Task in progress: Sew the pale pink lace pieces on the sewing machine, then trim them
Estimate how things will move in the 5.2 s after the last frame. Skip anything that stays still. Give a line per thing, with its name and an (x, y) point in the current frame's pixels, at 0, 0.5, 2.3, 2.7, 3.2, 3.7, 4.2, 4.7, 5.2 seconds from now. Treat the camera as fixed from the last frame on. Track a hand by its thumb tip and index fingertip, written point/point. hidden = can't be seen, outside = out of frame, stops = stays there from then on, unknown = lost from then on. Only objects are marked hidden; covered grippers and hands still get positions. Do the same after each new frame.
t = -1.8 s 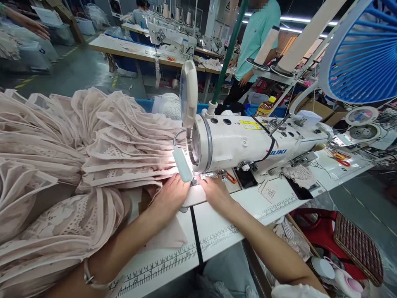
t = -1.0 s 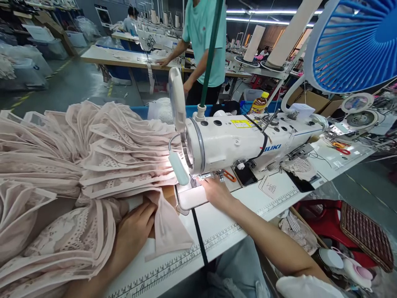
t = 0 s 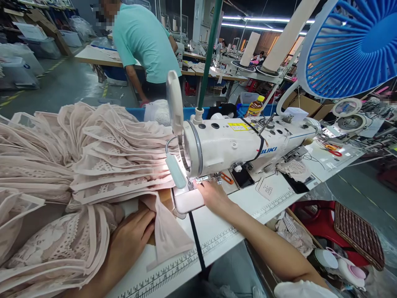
pale pink lace piece: (166, 225) (166, 225) (177, 201) (186, 196) (186, 198) (178, 199) (174, 200) (176, 196) (179, 195)
left hand: (150, 220)/(155, 221) (151, 220)/(154, 222) (168, 217)/(184, 203) (180, 207)/(190, 200) (181, 207)/(192, 197) (179, 201)/(188, 190) (183, 211)/(194, 197) (186, 207)/(195, 196) (189, 203)/(194, 201)

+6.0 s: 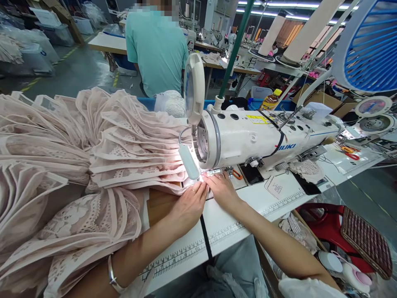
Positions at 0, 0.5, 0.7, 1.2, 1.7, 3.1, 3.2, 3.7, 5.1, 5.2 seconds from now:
pale pink lace piece: (189, 185) (191, 184) (191, 183) (192, 182) (193, 181) (193, 184) (193, 184) (191, 184) (198, 185) (199, 186)
left hand: (199, 196)/(206, 186) (198, 196)/(206, 185) (199, 196)/(206, 184) (197, 193)/(205, 183) (194, 193)/(205, 182) (198, 194)/(204, 187) (199, 195)/(205, 187) (197, 196)/(205, 185) (194, 191)/(203, 182) (191, 190)/(199, 185)

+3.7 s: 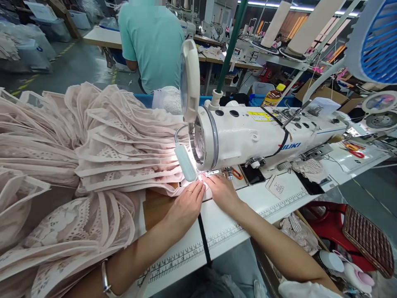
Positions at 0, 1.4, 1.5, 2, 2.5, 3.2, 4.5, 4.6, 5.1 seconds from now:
pale pink lace piece: (189, 185) (196, 185) (197, 187) (190, 189) stops
left hand: (195, 197)/(204, 186) (192, 192)/(202, 182) (188, 192)/(197, 186) (183, 188)/(191, 186) (195, 190)/(194, 190) unknown
right hand: (210, 183)/(201, 177) (210, 182)/(202, 181) (211, 182)/(201, 180) (214, 184)/(199, 182) (214, 183)/(200, 181) (215, 183)/(203, 179) (214, 187)/(203, 187) (214, 188)/(202, 188) (212, 186)/(202, 190)

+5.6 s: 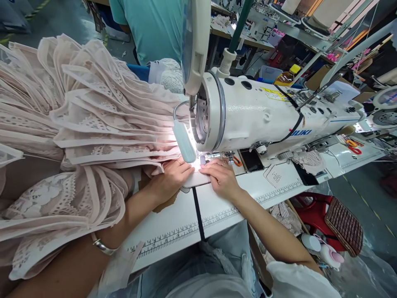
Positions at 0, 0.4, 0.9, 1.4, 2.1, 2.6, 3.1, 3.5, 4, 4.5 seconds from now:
pale pink lace piece: (186, 173) (185, 173) (185, 172) (186, 172) (186, 169) (184, 168) (183, 165) stops
left hand: (187, 171)/(190, 176) (187, 172)/(191, 175) (180, 176)/(194, 172) (179, 177)/(195, 169) unknown
right hand: (211, 170)/(199, 173) (210, 170)/(199, 173) (213, 171)/(199, 174) (212, 171)/(199, 173) (212, 170)/(197, 163) (212, 168)/(201, 162) (213, 166)/(204, 167) (214, 166)/(203, 163) (213, 168)/(200, 161) (212, 168)/(199, 161)

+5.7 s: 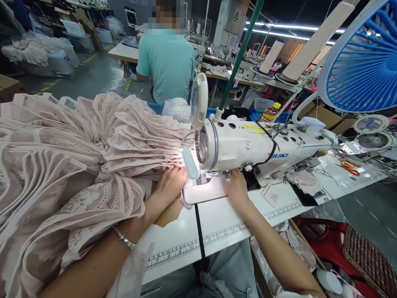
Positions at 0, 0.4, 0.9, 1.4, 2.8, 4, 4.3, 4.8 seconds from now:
orange-handled thread snips: hidden (220, 184) (191, 194) (195, 197) outside outside (202, 289) (210, 287)
pale pink lace piece: (174, 169) (162, 166) (173, 194) (163, 202) outside (135, 296) outside hidden
bunch of pale pink lace pieces: (105, 157) (105, 157) (105, 157) (105, 157) (105, 157) (62, 194) (56, 196) (56, 197)
left hand: (180, 175)/(184, 178) (162, 173)/(165, 174) (174, 191)/(171, 199) (163, 203)/(159, 209) outside (173, 290)/(183, 268) (172, 292)/(178, 290) (174, 283)/(179, 282)
right hand: (227, 175)/(227, 170) (225, 186)/(222, 187) (192, 195)/(195, 197) (190, 201)/(193, 198) outside (195, 293)/outside (199, 272)/(195, 289) (205, 269)/(200, 288)

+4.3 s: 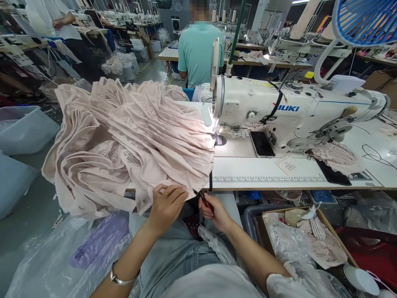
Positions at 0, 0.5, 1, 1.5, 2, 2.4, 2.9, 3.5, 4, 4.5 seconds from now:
orange-handled thread snips: (204, 200) (210, 200) (199, 197) (209, 181) (212, 174) (211, 174) (217, 172) (213, 164) (213, 156) (205, 182)
left hand: (184, 194)/(189, 195) (187, 194)/(190, 194) (190, 195)/(195, 183) (198, 183)/(198, 179) (200, 177)/(197, 181) (201, 176)/(203, 173) (194, 182)/(191, 186) (194, 172)/(194, 172) (200, 162)/(201, 162) (173, 189)/(177, 184)
right hand: (204, 193)/(201, 207) (208, 192)/(204, 206) (203, 201)/(202, 210) (215, 181)/(213, 181) (216, 177)/(215, 176) (216, 177)/(215, 176) (216, 175)/(219, 175) (214, 167)/(215, 166) (214, 159)/(216, 158) (205, 182)/(208, 180)

